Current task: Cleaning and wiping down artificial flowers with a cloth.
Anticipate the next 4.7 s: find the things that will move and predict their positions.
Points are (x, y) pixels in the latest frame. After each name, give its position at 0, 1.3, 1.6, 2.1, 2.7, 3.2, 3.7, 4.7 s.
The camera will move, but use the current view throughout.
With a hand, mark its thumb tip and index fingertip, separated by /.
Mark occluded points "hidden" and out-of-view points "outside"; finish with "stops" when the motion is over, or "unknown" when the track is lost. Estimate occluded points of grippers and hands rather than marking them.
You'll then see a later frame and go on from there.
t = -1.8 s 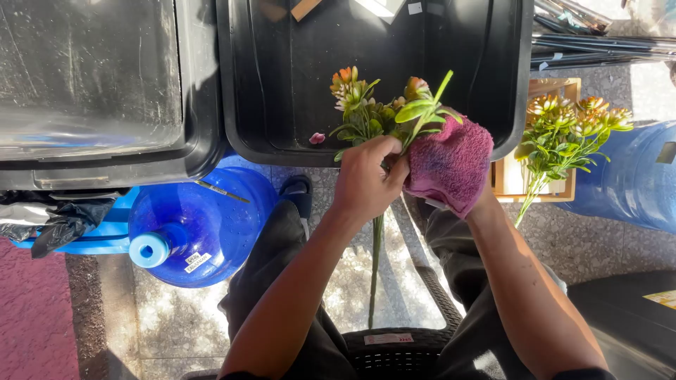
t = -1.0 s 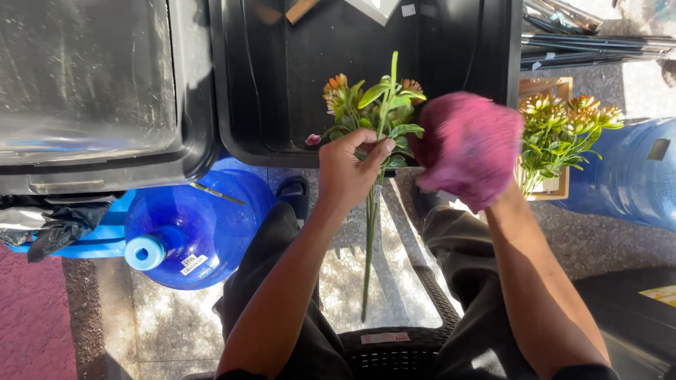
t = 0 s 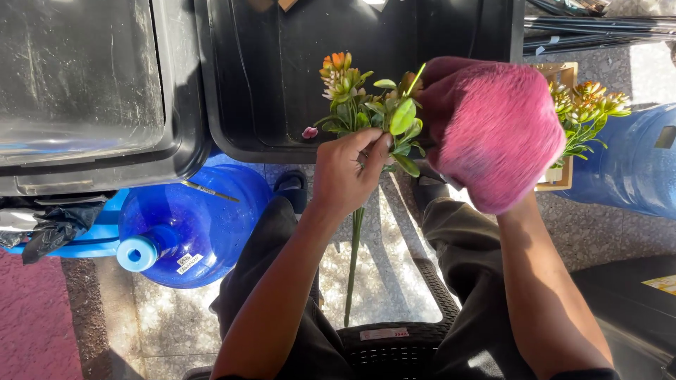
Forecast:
artificial flower bunch: (365, 120) (360, 118) (355, 120) (348, 118) (350, 122) (372, 121) (366, 115) (366, 117)
pink cloth: (492, 132) (443, 150) (453, 143) (433, 152) (423, 160) (464, 135) (447, 142) (441, 144)
left hand: (390, 139)/(390, 137) (395, 141)/(399, 141) (380, 131)/(382, 132) (387, 140)/(387, 137) (392, 146)/(391, 134) (425, 141)/(425, 127) (417, 139)/(418, 120) (409, 135)/(409, 128)
right hand: (401, 173)/(423, 117) (415, 146)/(416, 115) (417, 141)/(415, 117) (410, 147)/(409, 113) (399, 175)/(401, 123) (472, 115)/(463, 106) (434, 129)/(429, 116) (429, 144)/(426, 123)

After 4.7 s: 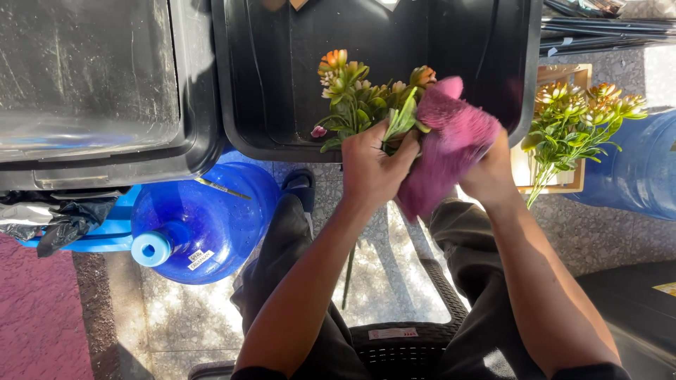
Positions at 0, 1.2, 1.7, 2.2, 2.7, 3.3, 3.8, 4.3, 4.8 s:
pink cloth: (449, 142) (499, 123) (458, 151) (448, 147) (458, 144) (479, 145) (464, 141) (446, 155) (456, 149)
left hand: (417, 133)/(417, 126) (425, 150)/(425, 145) (430, 155)/(425, 151) (423, 157)/(414, 153) (420, 159)/(418, 156) (414, 166)/(417, 156) (406, 142)/(404, 142) (406, 147)/(404, 140) (413, 154)/(414, 148)
right hand: (437, 143)/(435, 121) (516, 94)/(502, 86) (440, 139)/(440, 116) (428, 156)/(431, 140) (438, 160)/(436, 141) (420, 175)/(419, 134) (436, 155)/(444, 116) (421, 154)/(423, 128) (423, 181)/(423, 134)

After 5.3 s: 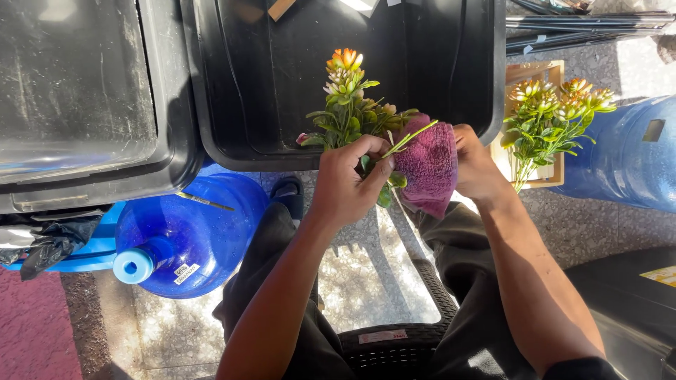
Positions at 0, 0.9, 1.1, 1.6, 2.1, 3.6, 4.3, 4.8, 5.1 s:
artificial flower bunch: (356, 123) (348, 120) (346, 122) (354, 127) (362, 129) (386, 116) (361, 113) (368, 114) (357, 116)
pink cloth: (427, 164) (448, 164) (506, 132) (440, 139) (451, 136) (481, 119) (506, 118) (423, 127) (421, 134)
left hand: (391, 161)/(390, 154) (369, 141)/(368, 142) (370, 140)/(369, 144) (399, 160)/(400, 164) (407, 164)/(410, 166) (414, 156)/(414, 121) (379, 133)/(370, 139) (383, 144)/(376, 149) (380, 143)/(371, 145)
right hand: (416, 168)/(415, 159) (449, 187)/(434, 165) (434, 182)/(423, 146) (423, 158)/(411, 116) (449, 125)/(434, 108) (493, 96)/(473, 76) (574, 98)/(532, 80) (404, 147)/(401, 130) (414, 134)/(410, 128)

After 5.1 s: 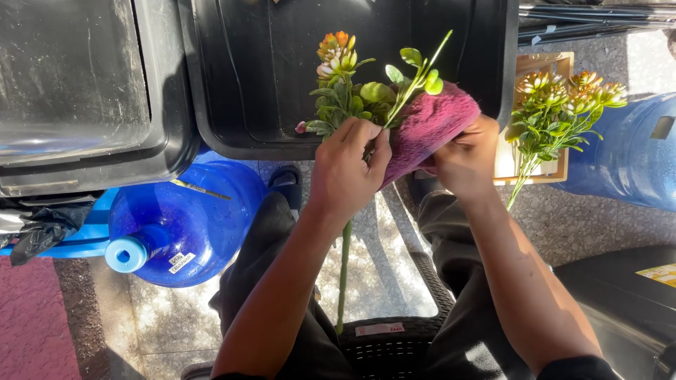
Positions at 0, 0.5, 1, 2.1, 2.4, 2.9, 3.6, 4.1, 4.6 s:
artificial flower bunch: (363, 106) (367, 103) (369, 105) (332, 108) (359, 106) (348, 110) (319, 111) (357, 88) (392, 71)
pink cloth: (429, 127) (421, 130) (476, 117) (444, 109) (437, 120) (417, 121) (383, 164) (384, 176) (371, 183)
left hand: (386, 135)/(376, 136) (390, 137)/(381, 140) (383, 125)/(383, 131) (395, 151)/(389, 140) (402, 143)/(393, 150) (390, 144)/(385, 145) (312, 102)/(323, 101) (364, 140)/(364, 102) (361, 127)/(326, 122)
right hand: (421, 126)/(417, 120) (407, 131)/(405, 128) (487, 98)/(467, 82) (423, 141)/(421, 127) (434, 122)/(426, 115) (413, 121)/(405, 107) (380, 149)/(363, 166) (359, 179)/(350, 177) (380, 176)/(365, 175)

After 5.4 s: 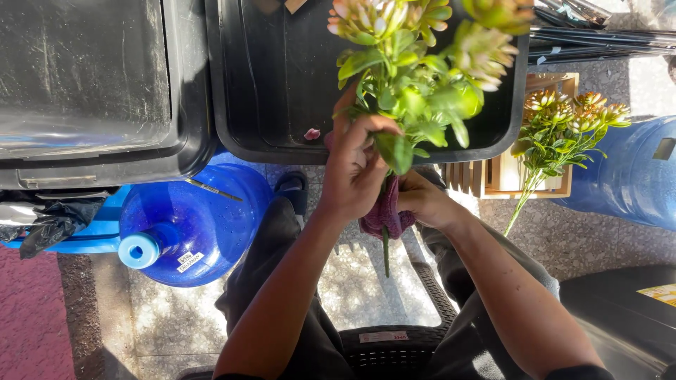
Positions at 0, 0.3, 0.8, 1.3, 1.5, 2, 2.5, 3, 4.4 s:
artificial flower bunch: (407, 95) (352, 93) (386, 95) (394, 97) (389, 93) (384, 96) (406, 99) (405, 104) (403, 99)
pink cloth: (387, 206) (414, 185) (463, 138) (441, 145) (430, 148) (438, 139) (457, 140) (453, 139) (440, 135)
left hand: (391, 147)/(390, 129) (346, 111)/(339, 104) (385, 132)/(383, 122) (391, 146)/(384, 139) (388, 142)/(380, 137) (393, 138)/(388, 127) (400, 152)/(405, 134) (410, 152)/(407, 137) (393, 158)/(392, 154)
right hand: (384, 204)/(371, 187) (410, 190)/(400, 163) (414, 162)/(426, 138) (417, 162)/(416, 136) (430, 154)/(418, 141) (405, 159)/(412, 132) (416, 156)/(427, 137) (430, 146)/(431, 135) (420, 150)/(420, 136)

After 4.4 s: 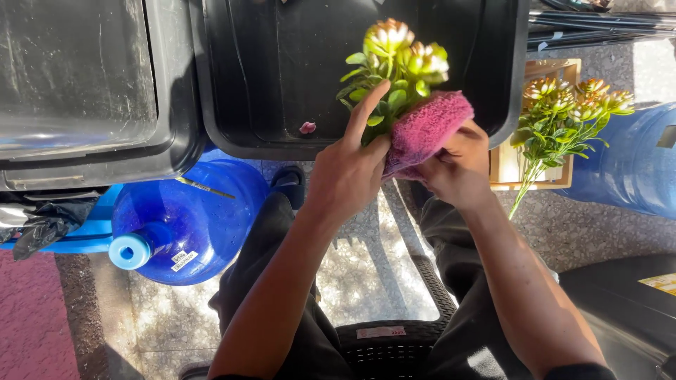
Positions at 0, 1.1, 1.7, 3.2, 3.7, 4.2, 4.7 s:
artificial flower bunch: (389, 95) (321, 100) (395, 94) (413, 102) (401, 99) (414, 98) (394, 95)
pink cloth: (427, 131) (425, 134) (426, 131) (452, 136) (450, 124) (453, 140) (445, 144)
left hand: (380, 156)/(379, 151) (316, 111)/(319, 103) (388, 143)/(384, 145) (406, 154)/(406, 144) (404, 151)/(407, 136) (422, 148)/(410, 133) (415, 131)/(415, 124)
right hand: (407, 147)/(406, 133) (422, 135)/(420, 120) (415, 141)/(413, 121) (455, 111)/(447, 92) (436, 118)/(440, 95) (459, 118)/(452, 96) (452, 132)/(441, 110)

